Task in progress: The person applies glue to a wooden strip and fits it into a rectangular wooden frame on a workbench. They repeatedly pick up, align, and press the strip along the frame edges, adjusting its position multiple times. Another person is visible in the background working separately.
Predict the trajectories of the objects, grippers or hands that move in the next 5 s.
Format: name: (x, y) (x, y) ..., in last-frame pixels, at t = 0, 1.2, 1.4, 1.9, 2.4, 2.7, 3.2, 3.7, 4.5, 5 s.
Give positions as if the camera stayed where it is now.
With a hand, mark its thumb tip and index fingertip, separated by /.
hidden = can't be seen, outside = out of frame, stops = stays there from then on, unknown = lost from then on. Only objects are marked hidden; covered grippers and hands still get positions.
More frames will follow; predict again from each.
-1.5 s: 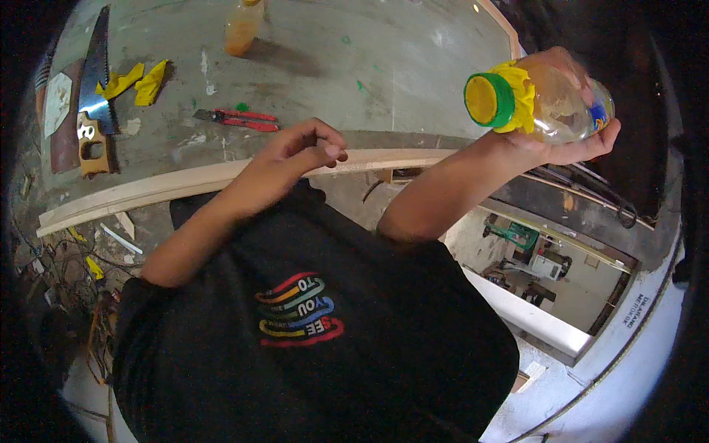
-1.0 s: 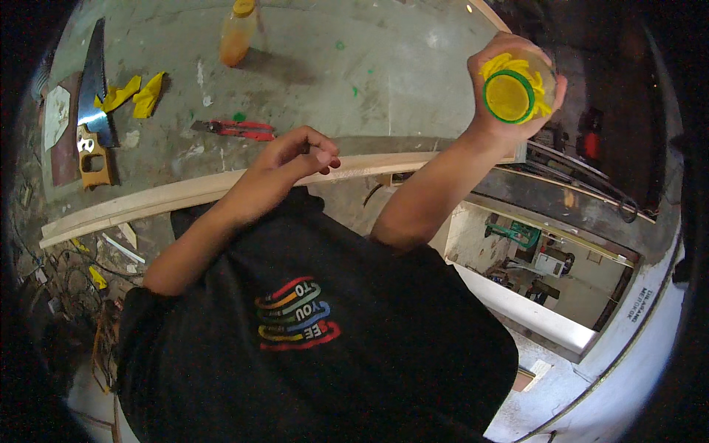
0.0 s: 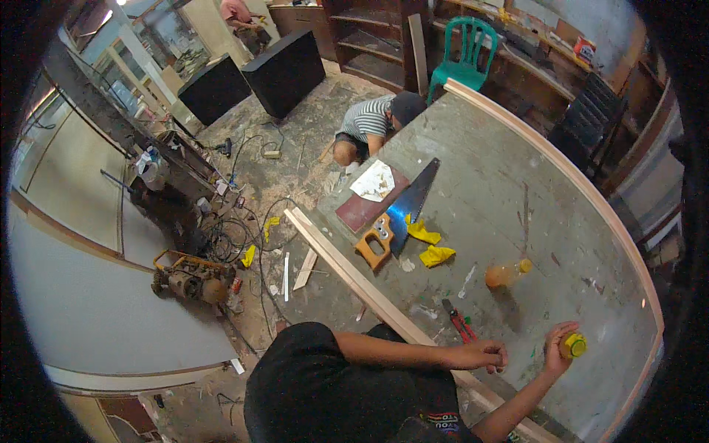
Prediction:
clear plastic bottle with green and yellow cap: (565, 347) (544, 339) stops
left hand: (499, 360)/(500, 363) (499, 370)/(530, 330) (494, 377)/(530, 340) (463, 384)/(521, 344) (473, 310)/(497, 336) (384, 223)/(406, 214) (411, 307)/(417, 282) (400, 338)/(420, 322) (395, 328)/(412, 317) (439, 380)/(467, 369)
right hand: (571, 337)/(571, 325) (535, 343)/(523, 337) (539, 350)/(520, 341) (486, 341)/(470, 351) (474, 340)/(463, 350) (463, 353)/(463, 350) (441, 357)/(455, 341) (427, 366)/(444, 344) (426, 366)/(445, 346) (515, 434)/(544, 425)

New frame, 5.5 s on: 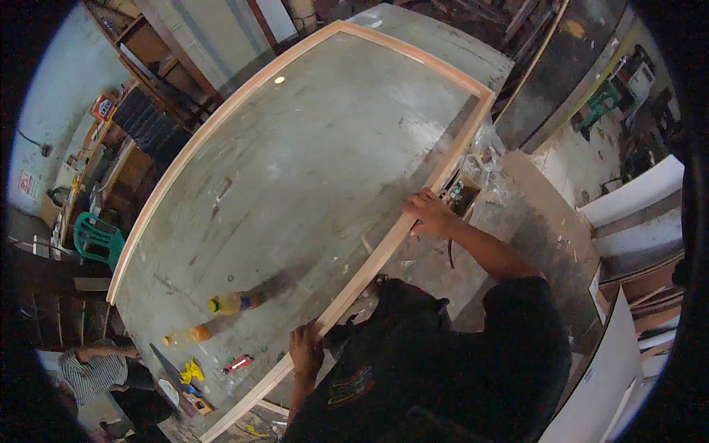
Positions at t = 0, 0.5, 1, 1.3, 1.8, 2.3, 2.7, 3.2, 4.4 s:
left hand: (322, 341)/(315, 323) (317, 338)/(314, 324) (315, 325)/(312, 304) (324, 325)/(316, 304) (290, 397)/(275, 399) (257, 413)/(257, 410) (241, 427)/(244, 422) (193, 413)/(194, 405) (181, 400)/(184, 400)
right hand: (415, 235)/(404, 210) (409, 237)/(398, 215) (394, 254)/(381, 231) (343, 323)/(321, 310) (286, 346)/(282, 343) (235, 391)/(230, 389) (202, 401)/(199, 400) (195, 394)/(193, 392) (193, 378)/(185, 370)

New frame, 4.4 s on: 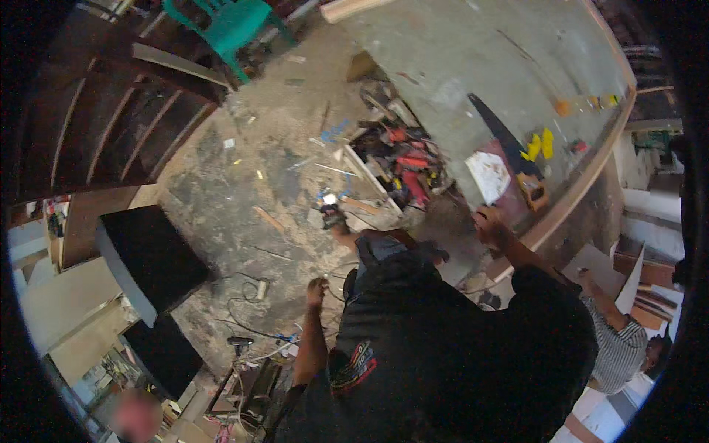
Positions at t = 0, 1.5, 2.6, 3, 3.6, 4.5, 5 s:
left hand: (319, 279)/(320, 277) (238, 44)/(244, 50) outside outside outside (518, 3)/outside (528, 1)/outside
right hand: (479, 229)/(476, 215) (367, 70)/(350, 64) (403, 35)/(374, 54) (406, 50)/(364, 47) (395, 60)/(354, 57) (438, 24)/(407, 25) outside

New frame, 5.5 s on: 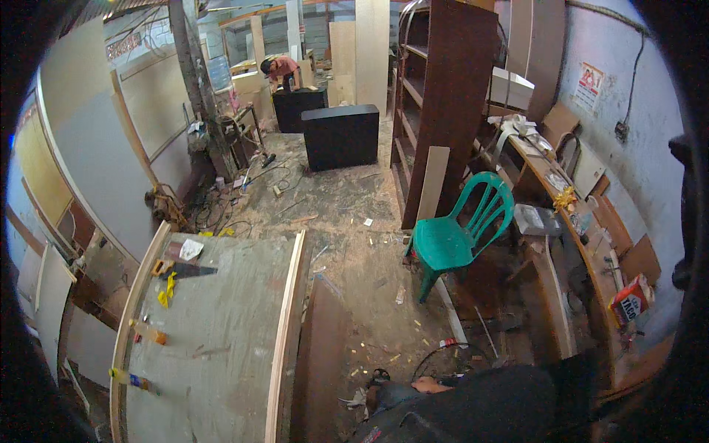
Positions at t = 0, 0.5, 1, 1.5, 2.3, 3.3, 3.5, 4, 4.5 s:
long brown flexible veneer strip: hidden hidden (398, 43) (398, 43) (402, 22) (390, 39) (388, 63) (377, 105) (360, 123)
left hand: (306, 406)/(295, 406) (337, 351)/(335, 352) (369, 215)/(366, 214) (396, 115)/(386, 106) (408, 142)/(412, 141) (402, 105)/(411, 110) (401, 78)/(417, 84) (402, 46)/(425, 50) (402, 63)/(406, 70)
right hand: (408, 385)/(413, 384) (426, 334)/(428, 337) (423, 296)/(425, 300) (413, 199)/(414, 201) (407, 91)/(422, 90) (385, 77)/(393, 80) (365, 80)/(372, 84) (350, 132)/(355, 135) (333, 173)/(334, 175)

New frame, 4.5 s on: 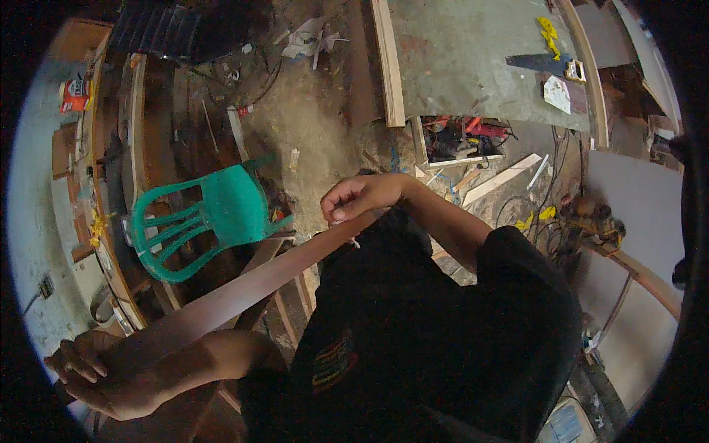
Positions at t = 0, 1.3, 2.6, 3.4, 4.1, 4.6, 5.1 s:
long brown flexible veneer strip: (216, 307) (221, 217) hidden (50, 244) (172, 77) outside hidden
right hand: (334, 221)/(337, 227) (407, 151)/(426, 156) (375, 181)/(379, 173) (229, 203)/(232, 161) (229, 157)/(237, 99) (285, 19)/(311, 4) outside

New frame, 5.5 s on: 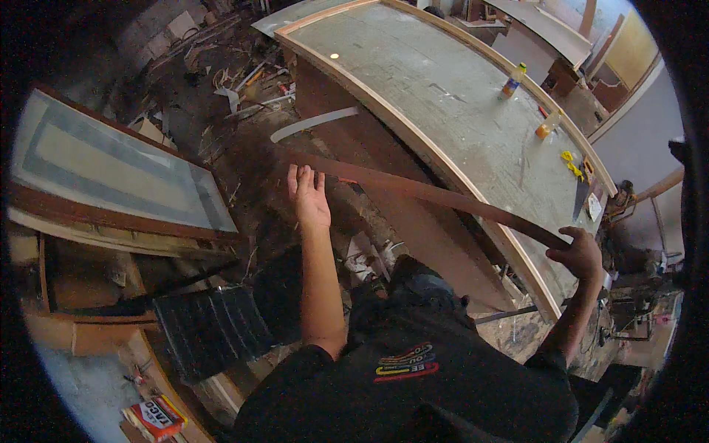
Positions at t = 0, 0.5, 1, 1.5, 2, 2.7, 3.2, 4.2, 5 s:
long brown flexible veneer strip: (419, 190) (396, 138) (396, 88) (433, 119) (389, 110) (376, 90) (366, 86) (360, 82) (358, 82)
left hand: (302, 169)/(295, 163) (306, 110)/(286, 105) (316, 52)/(303, 48) (326, 42)/(319, 41) (332, 64)/(328, 62) (341, 68)/(338, 65) (339, 66)/(336, 72) (327, 65)/(327, 66) (334, 63)/(328, 69)
right hand: (551, 258)/(564, 232) (533, 218)/(552, 203) (491, 172)/(510, 173) (450, 152)/(468, 152) (427, 155)/(442, 160) (365, 100)/(388, 96) (363, 91)/(373, 95) stops

